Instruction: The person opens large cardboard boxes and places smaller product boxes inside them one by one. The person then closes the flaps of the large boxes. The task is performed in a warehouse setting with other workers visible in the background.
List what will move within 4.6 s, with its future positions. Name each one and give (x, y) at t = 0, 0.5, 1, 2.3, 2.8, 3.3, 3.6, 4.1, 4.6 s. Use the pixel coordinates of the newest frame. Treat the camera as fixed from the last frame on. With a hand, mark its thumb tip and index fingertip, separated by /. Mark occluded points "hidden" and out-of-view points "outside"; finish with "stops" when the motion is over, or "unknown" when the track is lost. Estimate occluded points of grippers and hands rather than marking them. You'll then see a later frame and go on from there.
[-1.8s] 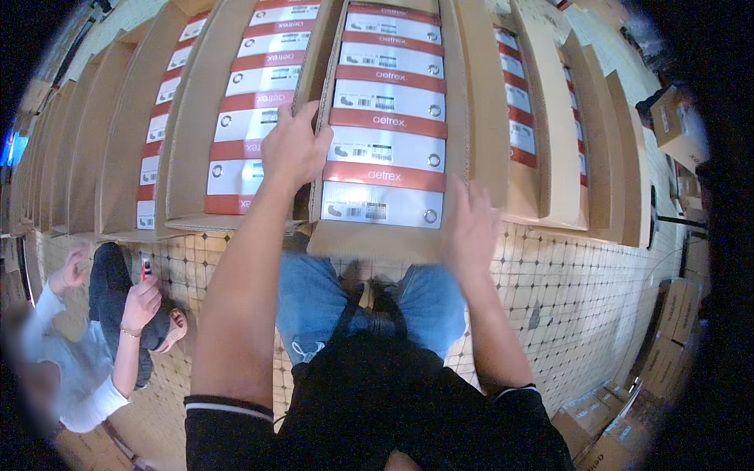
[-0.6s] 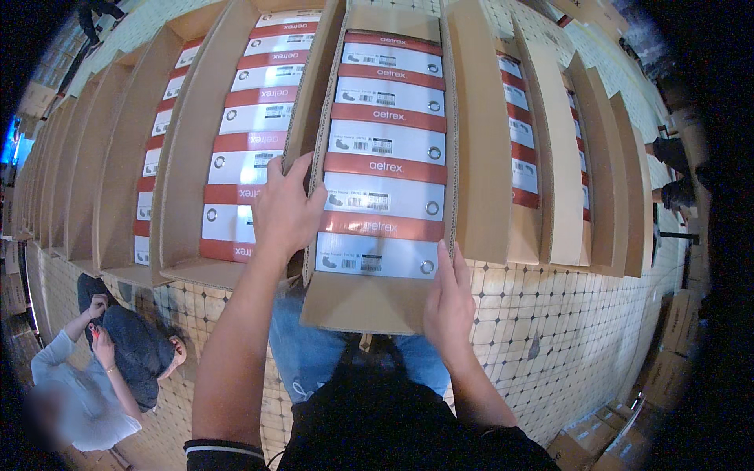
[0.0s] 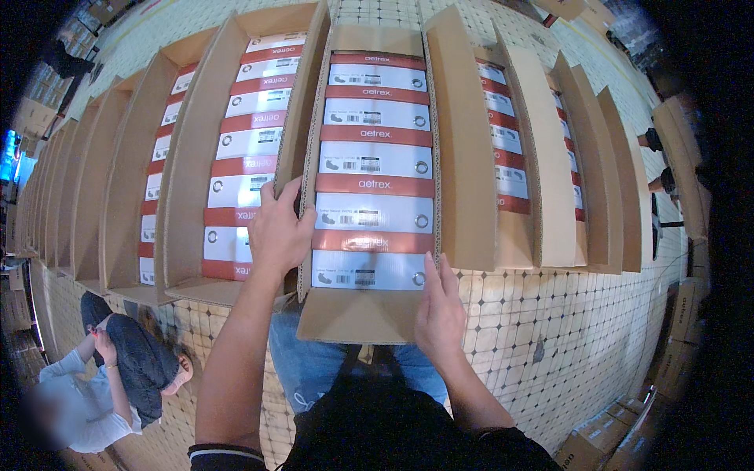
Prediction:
open cardboard carton of shoe boxes: (375, 177) (376, 177) (375, 141) (372, 102) (370, 75) (375, 98) (379, 118) (402, 118) (402, 118)
open cardboard carton of shoe boxes: (492, 151) (492, 151) (492, 151) (492, 151) (492, 151) (492, 151) (492, 151) (492, 151) (449, 148)
left hand: (308, 211)/(296, 179) (319, 185)/(299, 160) (324, 142)/(308, 141) (321, 161)/(308, 159) (319, 161)/(306, 158) (320, 164)/(304, 161) (315, 154)/(300, 150) (470, 297)/(460, 268) (450, 251)/(439, 249)
right hand: (429, 296)/(430, 255) (427, 286)/(430, 250) (415, 302)/(422, 269) (406, 25)/(401, 26) outside (365, 31)/(364, 53) (421, 373)/(420, 399) (506, 356)/(521, 333) (550, 253)/(551, 243)

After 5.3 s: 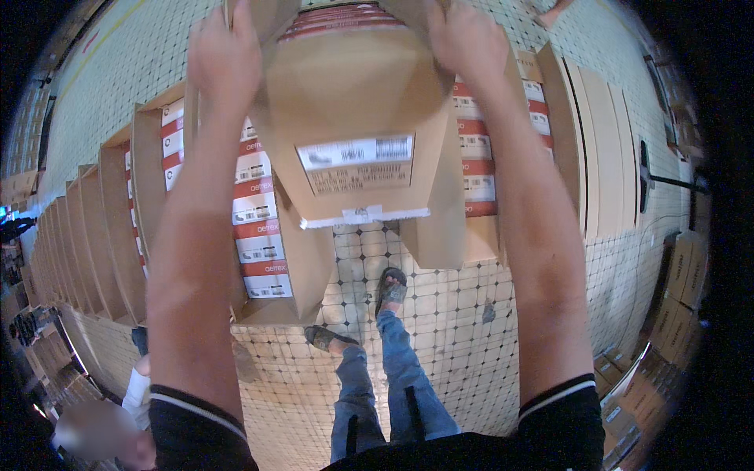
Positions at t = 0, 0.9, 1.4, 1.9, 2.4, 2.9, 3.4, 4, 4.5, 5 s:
open cardboard carton of shoe boxes: (357, 106) (348, 98) (352, 123) (356, 154) (355, 170) (355, 196) (360, 192) (359, 189) (358, 170) (358, 164)
left hand: outside/(227, 17) outside (302, 195)/(292, 189) (321, 229)/(316, 231) (313, 219)/(293, 196) (307, 201)/(296, 202) (307, 200)/(295, 202) (307, 201)/(295, 203) (308, 189)/(293, 186) (304, 145)/(291, 151)
right hand: (427, 1)/(450, 23) outside (413, 189)/(425, 169) (405, 226)/(419, 221) (355, 257)/(364, 231) (365, 306)/(376, 295) (405, 193)/(421, 181) (415, 192)/(424, 189) (412, 197)/(421, 192) (411, 201)/(419, 194)

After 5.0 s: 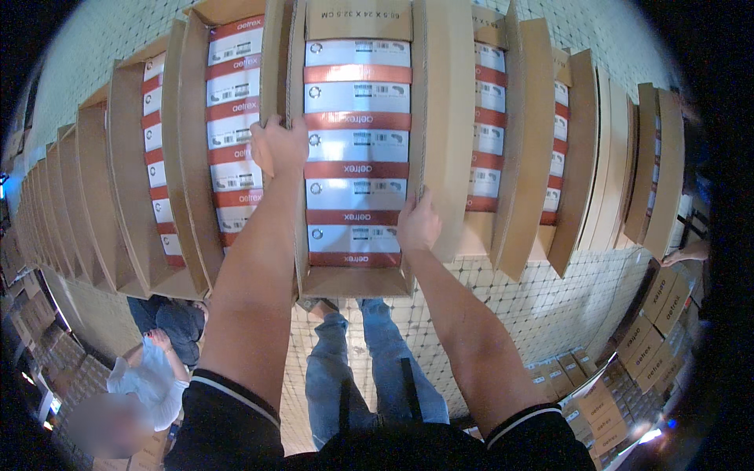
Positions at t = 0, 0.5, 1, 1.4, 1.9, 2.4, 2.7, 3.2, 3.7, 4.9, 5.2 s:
open cardboard carton of shoe boxes: (357, 147) (358, 141) (357, 137) (357, 129) (358, 111) (356, 110) (358, 124) (361, 151) stops
left hand: (295, 118)/(278, 122) (294, 124)/(280, 126) (300, 130)/(285, 132) (301, 134)/(284, 134) (300, 136)/(282, 135) (297, 131)/(281, 133) (293, 124)/(278, 127) (346, 322)/(334, 309) (348, 348)/(344, 340) (440, 255)/(422, 252) (429, 261)/(421, 255)
right hand: (411, 194)/(422, 187) (412, 197)/(424, 192) (416, 201)/(429, 194) (393, 62)/(379, 69) outside (412, 100)/(412, 105) (432, 318)/(433, 317) (458, 372)/(463, 369) (480, 336)/(487, 322) (486, 249)/(491, 242) (484, 248)/(487, 245)

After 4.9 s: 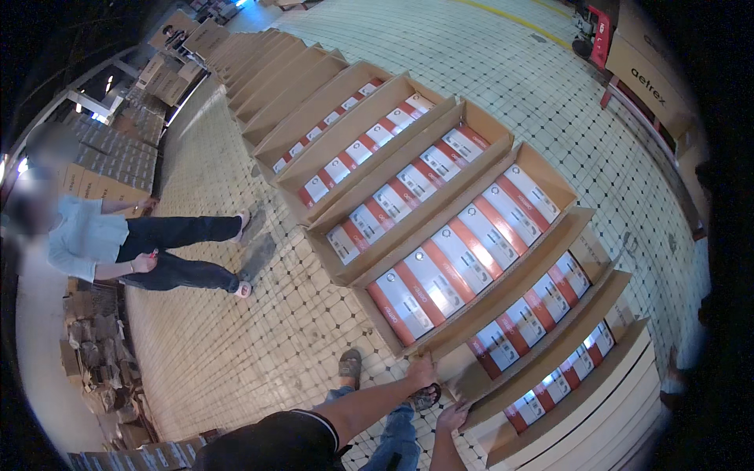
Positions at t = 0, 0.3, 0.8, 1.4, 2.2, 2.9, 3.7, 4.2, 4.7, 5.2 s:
open cardboard carton of shoe boxes: (529, 312) (530, 312) (544, 299) (555, 278) (551, 283) (557, 287) (523, 317) (508, 328) (503, 322) (491, 334)
left hand: (435, 365)/(427, 354) (426, 361)/(425, 354) (501, 303)/(493, 300) (612, 182)/(590, 173) (624, 186)/(609, 175) (580, 228)/(565, 219) (455, 351)/(473, 324) (416, 352)/(443, 339) (456, 320)/(466, 302) (458, 320)/(467, 301)
right hand: (464, 396)/(470, 399) (463, 394)/(465, 399) (558, 379)/(556, 388) (663, 268)/(661, 279) (666, 260)/(664, 272) (624, 300)/(625, 312) (475, 388)/(474, 393) (448, 402)/(462, 402) (440, 357)/(457, 358) (442, 395)/(452, 395)

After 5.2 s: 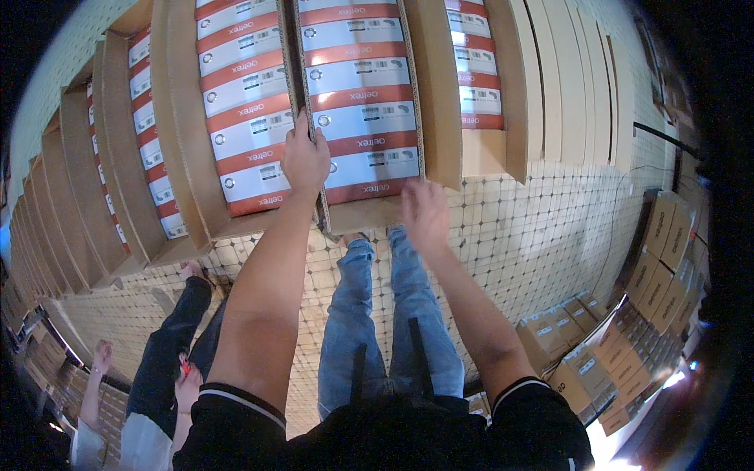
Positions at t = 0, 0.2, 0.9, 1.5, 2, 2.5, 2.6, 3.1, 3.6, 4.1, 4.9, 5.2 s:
open cardboard carton of shoe boxes: (359, 100) (358, 100) (361, 98) (363, 95) (362, 92) (362, 88) (361, 88) (360, 88) (360, 88) (361, 88) (357, 78) (358, 76)
right hand: (403, 198)/(411, 188) (415, 129)/(428, 113) (427, 125)/(437, 125) (435, 124)/(442, 127) stops

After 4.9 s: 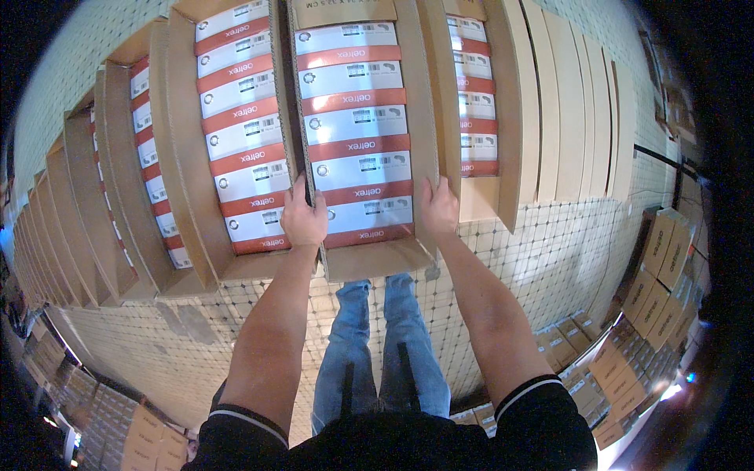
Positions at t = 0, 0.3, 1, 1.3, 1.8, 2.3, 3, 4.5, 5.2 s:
open cardboard carton of shoe boxes: (355, 133) (355, 131) (356, 116) (358, 117) (355, 98) (353, 100) (368, 132) stops
open cardboard carton of shoe boxes: (474, 108) (474, 108) (474, 108) (474, 108) (474, 108) (474, 108) (474, 108) (456, 73) (449, 57)
left hand: (317, 193)/(303, 173) (317, 193)/(303, 172) (319, 197)/(304, 179) (320, 200)/(305, 184) (321, 202)/(305, 185) (318, 198)/(303, 182) (444, 266)/(436, 249) (479, 98)/(453, 91) outside
right hand: (425, 182)/(435, 183) (426, 181)/(436, 182) (406, 152)/(427, 131) (382, 21)/(379, 31) outside (405, 198)/(403, 187) (504, 266)/(516, 246) (594, 118)/(595, 127) (611, 1)/(612, 9)

